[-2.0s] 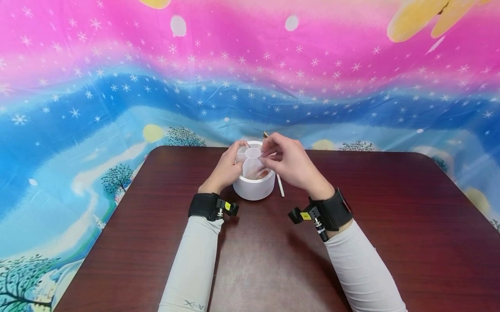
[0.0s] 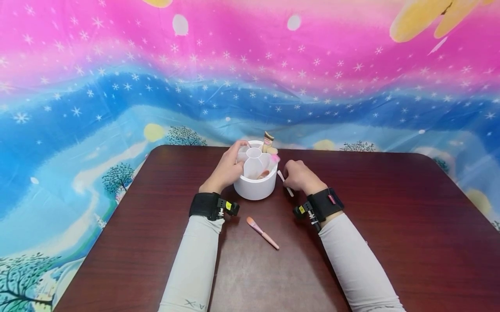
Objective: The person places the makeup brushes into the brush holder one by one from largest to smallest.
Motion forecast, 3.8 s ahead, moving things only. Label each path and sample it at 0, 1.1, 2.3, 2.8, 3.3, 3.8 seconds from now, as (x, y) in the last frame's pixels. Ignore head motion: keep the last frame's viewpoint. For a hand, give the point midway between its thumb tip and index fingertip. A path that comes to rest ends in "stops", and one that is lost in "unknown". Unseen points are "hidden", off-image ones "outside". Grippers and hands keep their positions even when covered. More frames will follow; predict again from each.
thin white makeup brush: (285, 183) (293, 153) hidden hidden hidden hidden
pink makeup brush with orange bristles: (263, 233) (263, 233) (263, 233) (260, 214) (257, 192) hidden
right hand: (288, 183) (294, 155) (261, 189) (262, 229) (256, 191) unknown

